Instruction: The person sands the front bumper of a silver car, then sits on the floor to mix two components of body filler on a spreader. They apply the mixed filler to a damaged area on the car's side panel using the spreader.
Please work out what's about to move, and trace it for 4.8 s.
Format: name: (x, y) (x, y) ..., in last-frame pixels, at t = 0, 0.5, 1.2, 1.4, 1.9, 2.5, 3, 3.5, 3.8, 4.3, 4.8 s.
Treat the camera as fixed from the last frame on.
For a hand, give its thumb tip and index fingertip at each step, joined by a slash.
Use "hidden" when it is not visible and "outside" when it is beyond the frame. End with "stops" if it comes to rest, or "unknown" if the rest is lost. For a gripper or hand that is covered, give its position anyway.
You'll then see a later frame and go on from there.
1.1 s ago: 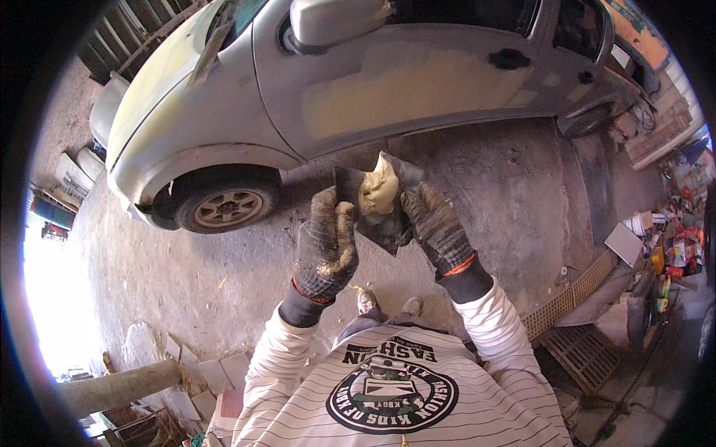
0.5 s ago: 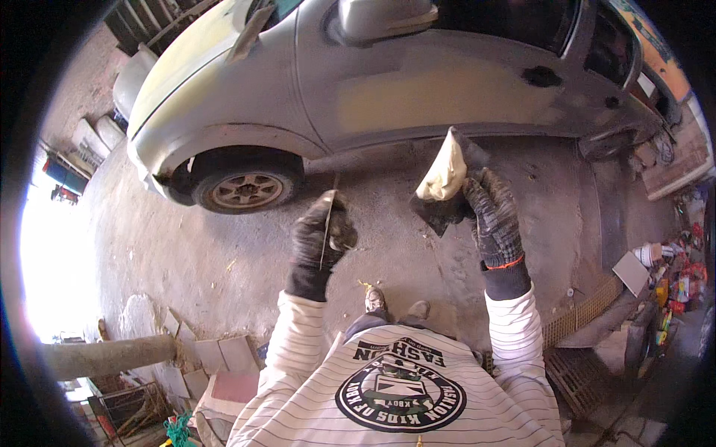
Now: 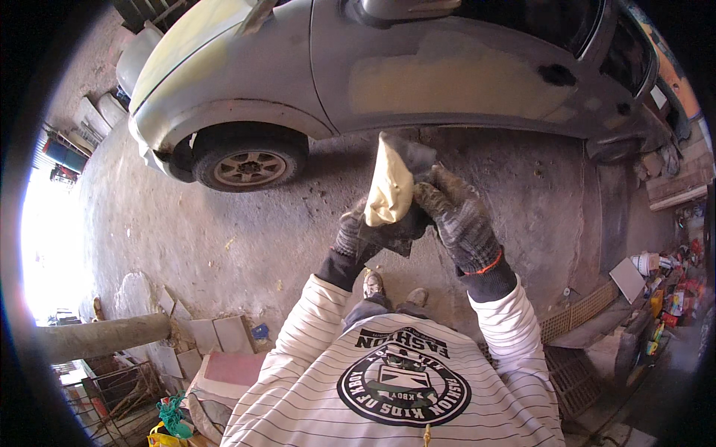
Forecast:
spreader loaded with cream body filler: (397, 188) (430, 189) (461, 172) (475, 196) (479, 203) (483, 192) (475, 208) (453, 190) (432, 182) (427, 178) (433, 181)
small rectangular metal spreader: (383, 238) (363, 178) (362, 198) (308, 175) (236, 61) (195, 86) (240, 272) (381, 234) (396, 231) (402, 240) (404, 242)
long dark metal scraper blade: (258, 12) (258, 12) (258, 12) (258, 12) (258, 12) (213, 18) (249, 235) (402, 214) (413, 218) (416, 227) (416, 229)
left hand: (383, 215)/(380, 193) (326, 198)/(324, 185) (340, 199)/(340, 191) (287, 161)/(289, 156) (227, 60)/(228, 53) (189, 81)/(185, 70) (236, 269)/(236, 266) (380, 220)/(381, 217) (404, 221)/(404, 216) (410, 228)/(410, 223) (411, 230)/(413, 226)
right hand: (428, 188)/(425, 179) (448, 193)/(446, 193) (484, 182)/(477, 174) (495, 201)/(489, 190) (500, 208)/(495, 206) (501, 201)/(497, 197) (488, 214)/(486, 205) (461, 198)/(458, 196) (440, 188)/(439, 184) (434, 182)/(433, 173) (436, 185)/(437, 178)

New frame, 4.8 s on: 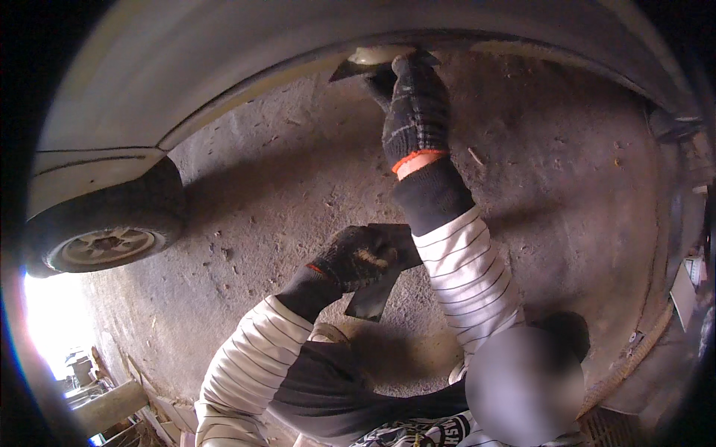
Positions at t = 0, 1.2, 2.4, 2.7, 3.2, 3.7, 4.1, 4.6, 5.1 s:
spreader loaded with cream body filler: (378, 63) (362, 54) (422, 40) (442, 52) (458, 48) (461, 45) (424, 51) (459, 55) (469, 57)
small rectangular metal spreader: (373, 293) (362, 275) (362, 262) (362, 262) (362, 258) (360, 258) stops
long dark metal scraper blade: (392, 245) (379, 212) (397, 190) (400, 191) (401, 183) (402, 182) (406, 175) stops
left hand: (385, 257)/(392, 245) (384, 230)/(395, 222) (382, 223)/(378, 220) (379, 220)/(379, 215) (378, 216)/(377, 215) (371, 228)/(378, 223) (373, 220)/(378, 213) (370, 222)/(372, 217) (366, 222)/(373, 215)
right hand: (392, 68)/(391, 56) (380, 54)/(376, 47) (442, 43)/(439, 42) (465, 44)/(458, 45) (479, 43)/(476, 45) (481, 48)/(474, 46) (434, 55)/(437, 51) (473, 55)/(468, 56) (486, 61)/(483, 58)

